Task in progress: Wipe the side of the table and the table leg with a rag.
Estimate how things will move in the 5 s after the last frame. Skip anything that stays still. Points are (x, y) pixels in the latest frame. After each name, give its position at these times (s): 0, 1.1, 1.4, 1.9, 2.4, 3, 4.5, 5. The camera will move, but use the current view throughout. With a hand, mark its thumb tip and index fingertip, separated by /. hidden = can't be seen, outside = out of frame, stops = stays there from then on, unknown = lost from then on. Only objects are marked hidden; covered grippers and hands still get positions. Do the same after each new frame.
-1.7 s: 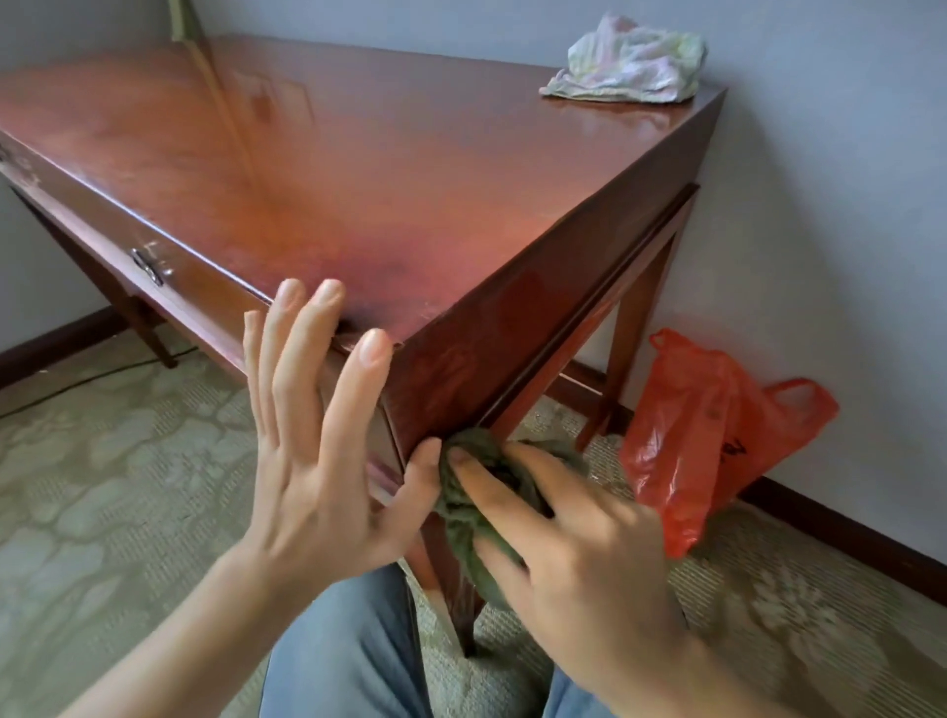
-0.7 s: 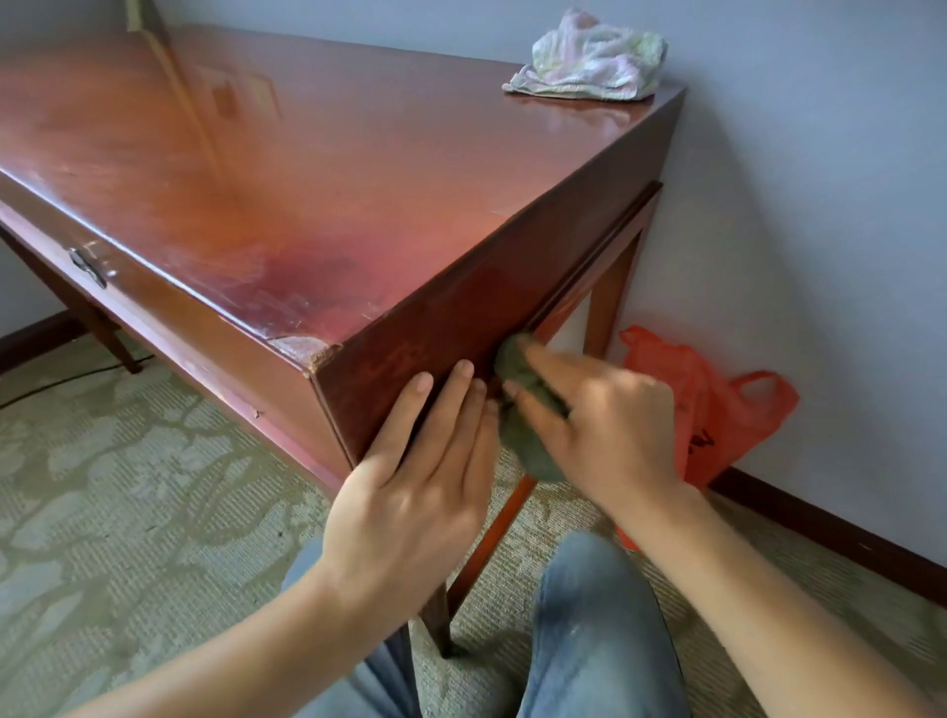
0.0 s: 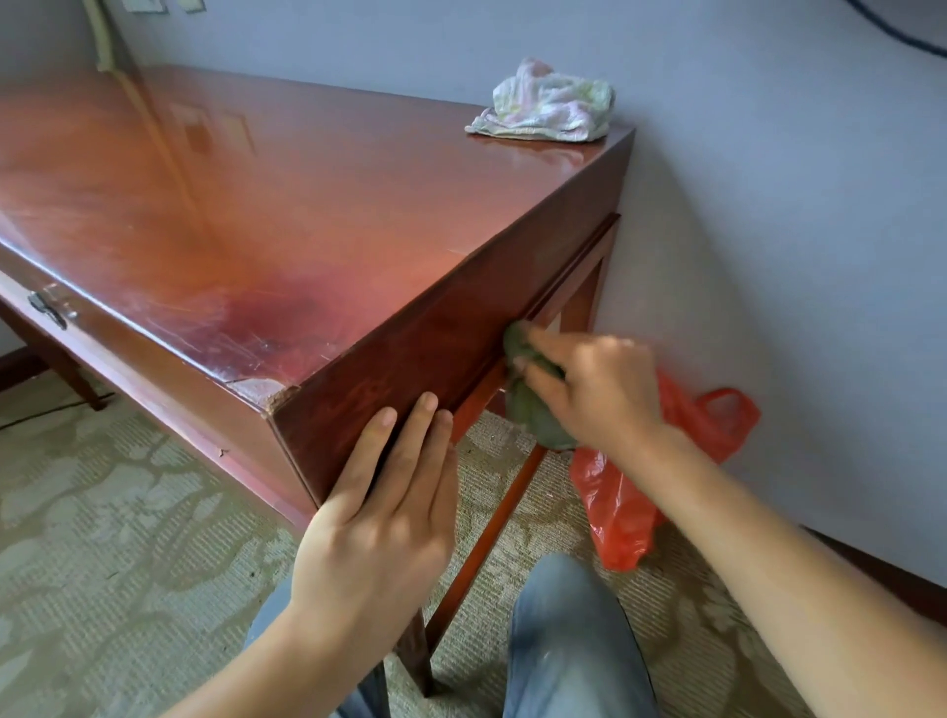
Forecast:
green rag: (530, 388) (568, 334) (617, 281) (614, 265) (565, 334) (546, 355) hidden hidden
left hand: (421, 470)/(420, 438) (500, 420)/(534, 349) (502, 410)/(516, 343) (495, 394)/(498, 352) (489, 415)/(488, 373) (515, 409)/(510, 369) (504, 248)/(551, 195) unknown
right hand: (521, 358)/(518, 329) (576, 296)/(584, 276) (618, 238)/(623, 246) (611, 234)/(620, 221) (560, 305)/(557, 297) (539, 327)/(533, 300) unknown

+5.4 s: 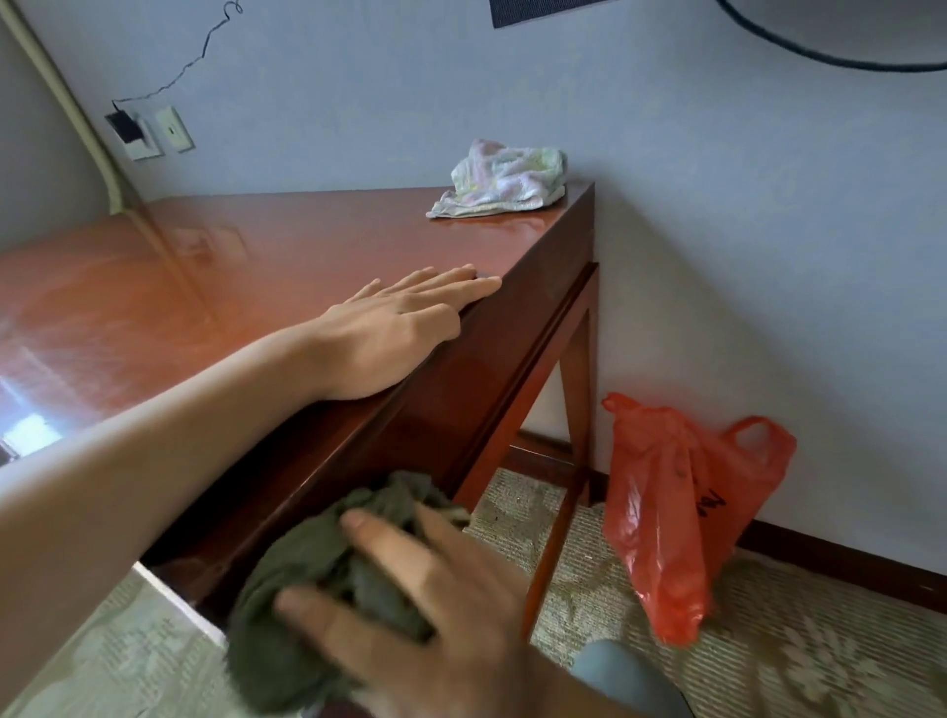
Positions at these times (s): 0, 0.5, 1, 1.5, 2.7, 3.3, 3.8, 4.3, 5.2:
green rag: hidden (499, 395) (519, 383) (544, 371) (596, 290) (584, 227) (590, 263) (593, 286) (567, 378)

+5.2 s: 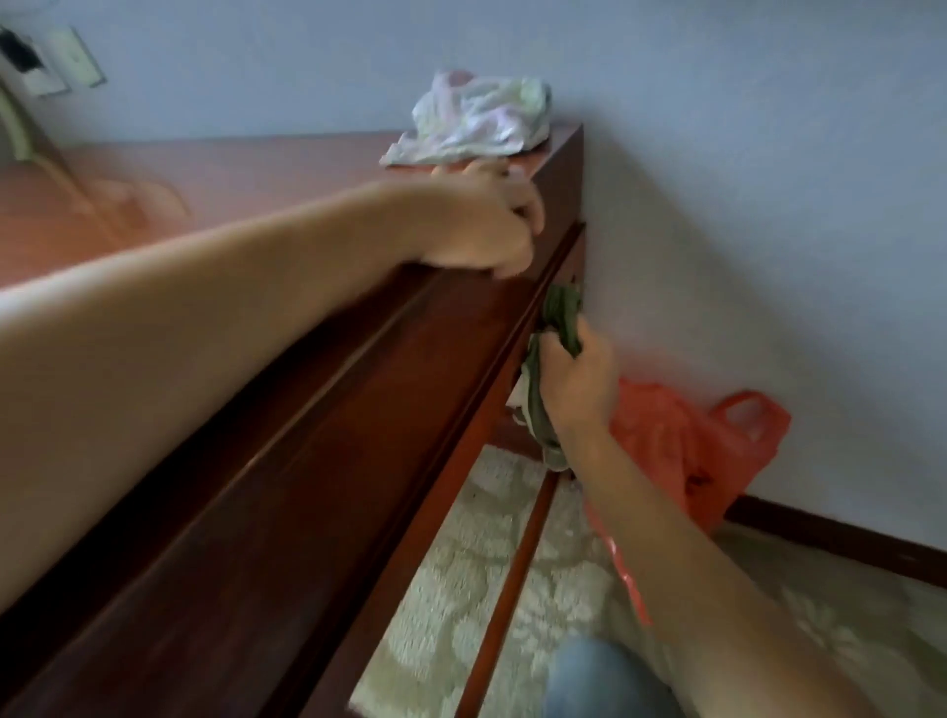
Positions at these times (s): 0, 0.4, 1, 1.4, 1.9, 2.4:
green rag: (549, 363) (545, 365) (538, 370) (563, 286) (584, 295) (580, 417)

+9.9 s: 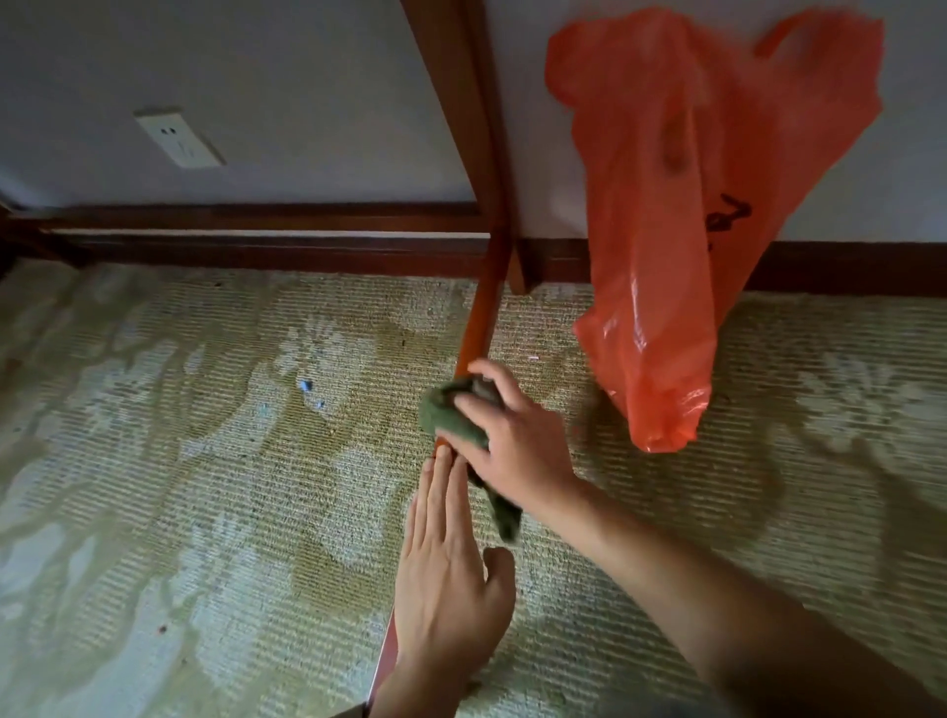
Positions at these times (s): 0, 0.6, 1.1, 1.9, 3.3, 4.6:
green rag: (466, 429) (470, 432) (457, 606) (528, 230) (516, 496) outside
left hand: (495, 549)/(455, 455) (501, 561)/(454, 460) (437, 505)/(445, 467) (495, 535)/(435, 462) outside/(434, 609) unknown
right hand: (443, 420)/(454, 404) (459, 445)/(463, 424) (414, 622)/(425, 603) (459, 264)/(468, 247) (464, 468)/(461, 424) outside

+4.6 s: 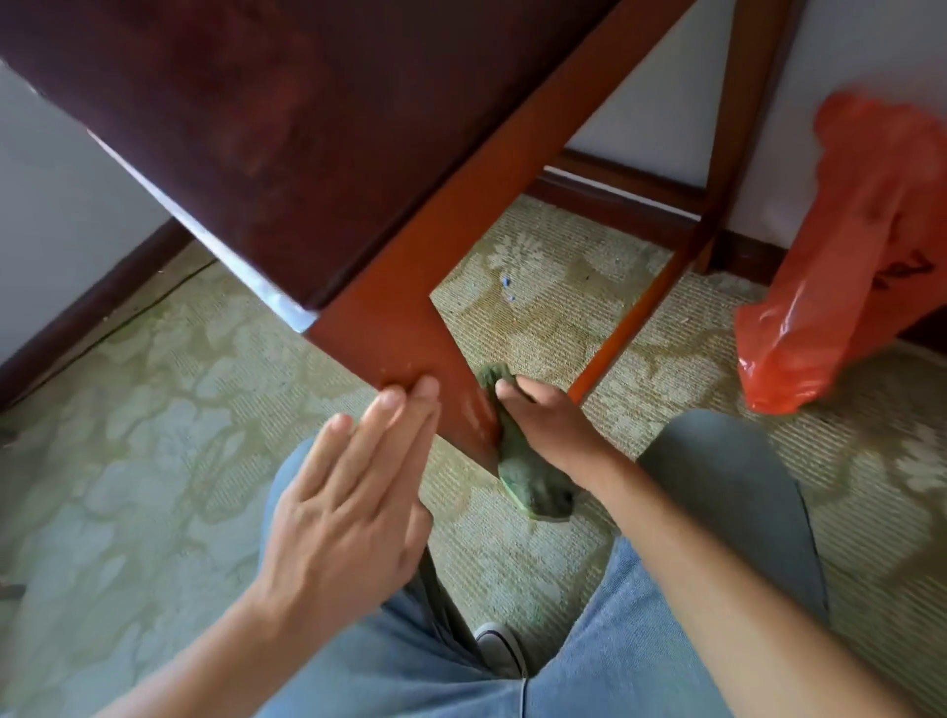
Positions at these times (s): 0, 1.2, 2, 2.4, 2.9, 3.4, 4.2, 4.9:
green rag: (522, 452) (493, 472) (514, 501) (522, 506) (525, 430) (463, 497) (465, 481) (365, 405)
left hand: (400, 474)/(418, 384) (324, 362)/(346, 268) (463, 487)/(505, 437) (464, 477)/(510, 433) (496, 508)/(516, 448) (459, 552)/(433, 459) (438, 447)/(409, 424) (441, 413)/(342, 376)
right hand: (498, 382)/(508, 420) (513, 428)/(518, 418) (535, 478)/(537, 474) (541, 486)/(538, 476) (513, 430)/(508, 423) (518, 417)/(509, 445) (424, 295)/(389, 319) (397, 315)/(361, 326)

